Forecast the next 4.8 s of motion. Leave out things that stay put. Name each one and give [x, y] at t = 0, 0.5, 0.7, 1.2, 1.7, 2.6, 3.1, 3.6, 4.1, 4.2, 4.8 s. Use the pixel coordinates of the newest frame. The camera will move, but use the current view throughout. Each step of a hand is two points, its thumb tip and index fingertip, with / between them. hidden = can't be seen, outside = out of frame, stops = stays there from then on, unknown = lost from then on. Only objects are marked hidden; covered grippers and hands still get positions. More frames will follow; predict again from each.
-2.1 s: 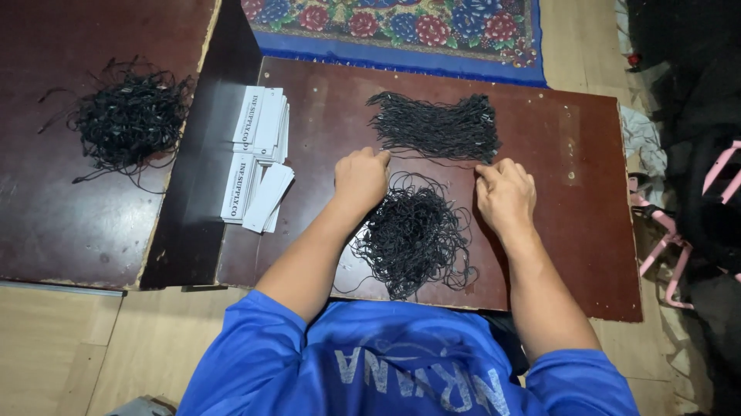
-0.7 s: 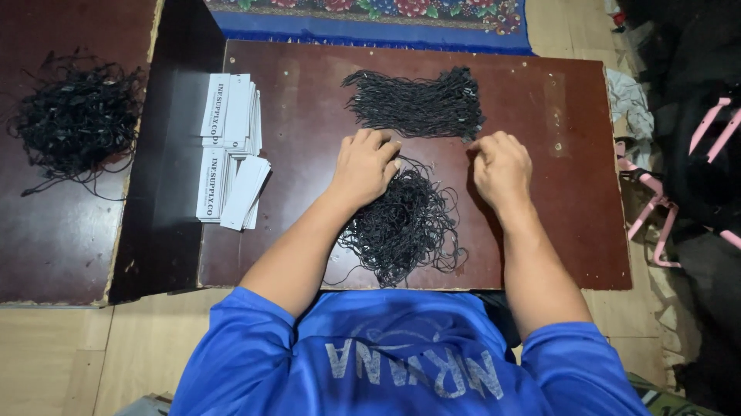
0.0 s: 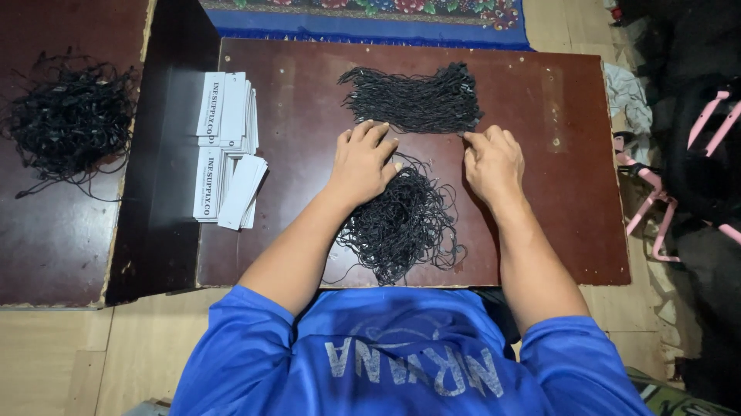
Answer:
left hand: [399, 166]/[396, 144] [391, 160]/[392, 156] [401, 169]/[397, 161] [397, 182]/[402, 173] [406, 170]/[397, 163] [402, 189]/[412, 178] [383, 176]/[388, 163] [395, 203]/[397, 170] [395, 178]/[401, 172] [400, 170]/[396, 166] [416, 194]/[420, 182]
right hand: [473, 150]/[468, 142] [428, 175]/[427, 171] [405, 208]/[414, 192] [425, 181]/[421, 177] [401, 238]/[404, 202] [432, 171]/[432, 178] [437, 170]/[438, 171] [419, 190]/[415, 182] [435, 173]/[439, 174] [435, 177]/[437, 173] [424, 184]/[425, 175]

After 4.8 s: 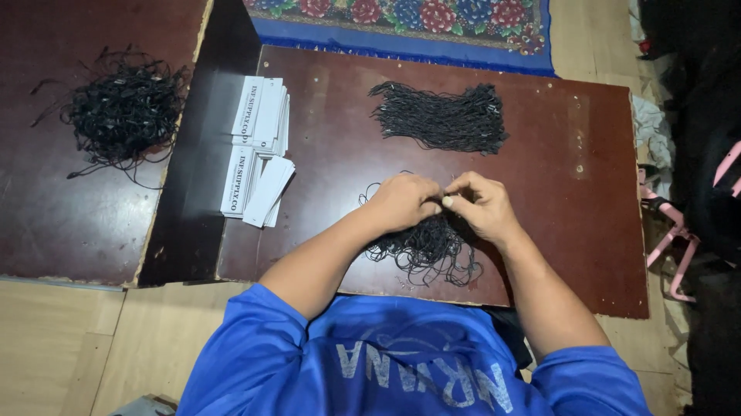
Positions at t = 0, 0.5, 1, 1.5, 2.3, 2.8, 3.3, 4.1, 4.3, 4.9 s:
single black tag string: hidden hidden [447, 191] [448, 184] [445, 165] [446, 161] [442, 158] stops
left hand: [437, 208]/[442, 196] [442, 199]/[436, 174] [442, 202]/[441, 201] [441, 190]/[442, 195] [423, 168]/[421, 173] [404, 152]/[400, 155] [393, 150]/[384, 152] [390, 154]/[382, 152] [388, 155]/[382, 152] [392, 156]/[394, 159]
right hand: [447, 199]/[449, 190] [457, 190]/[455, 186] [456, 186]/[453, 181] [459, 181]/[458, 178] [475, 173]/[474, 168] [499, 161]/[499, 158] [497, 164]/[498, 160] [495, 165]/[496, 161] [496, 164]/[495, 160] [508, 168]/[498, 164]

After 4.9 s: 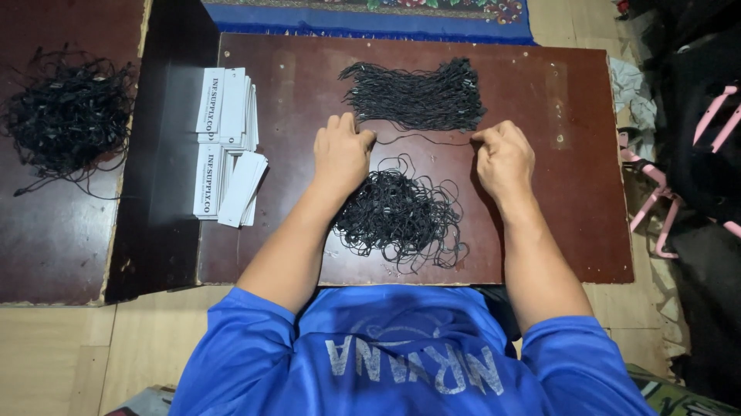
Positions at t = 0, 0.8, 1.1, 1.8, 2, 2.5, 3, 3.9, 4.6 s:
left hand: [367, 142]/[369, 145] [366, 143]/[365, 134] [381, 147]/[379, 125] [415, 175]/[417, 144] [416, 176]/[417, 143] [401, 162]/[392, 154] [401, 162]/[389, 154] [403, 174]/[394, 173] [399, 172]/[392, 171]
right hand: [486, 144]/[476, 141] [483, 146]/[475, 142] [473, 146]/[469, 137] [428, 162]/[419, 141] [434, 162]/[424, 145] [468, 152]/[459, 147] [455, 152]/[449, 146] [424, 187]/[431, 184] [409, 207]/[424, 201]

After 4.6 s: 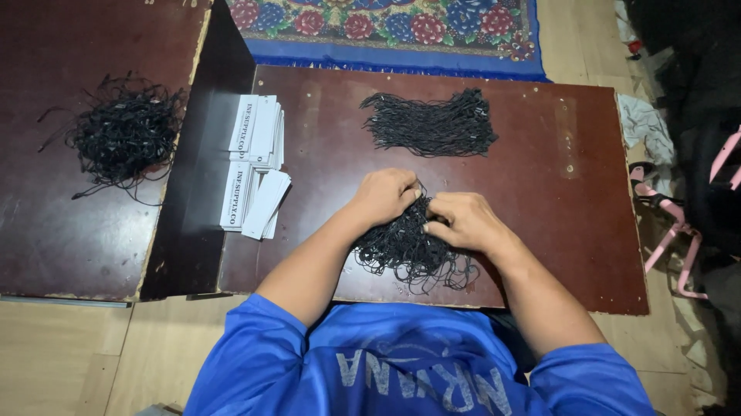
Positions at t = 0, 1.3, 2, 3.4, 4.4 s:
right hand: [424, 226]/[439, 221] [432, 221]/[435, 214] [436, 214]/[435, 207] stops

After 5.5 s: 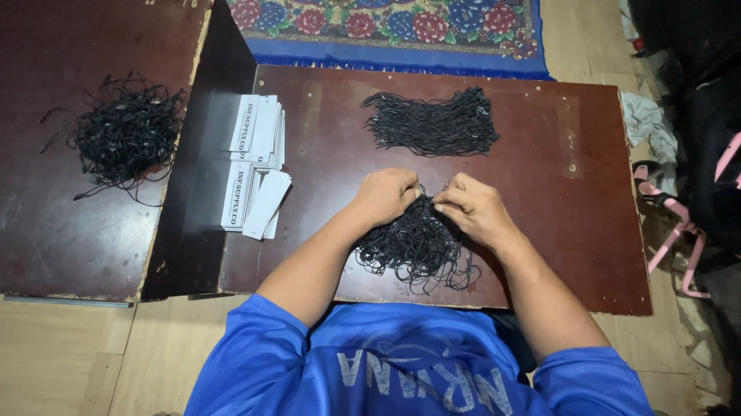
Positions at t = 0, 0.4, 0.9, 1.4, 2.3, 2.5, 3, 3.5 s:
left hand: [417, 192]/[410, 192] [418, 192]/[410, 192] [417, 193]/[411, 192] [437, 215]/[434, 201] [433, 207]/[435, 207] stops

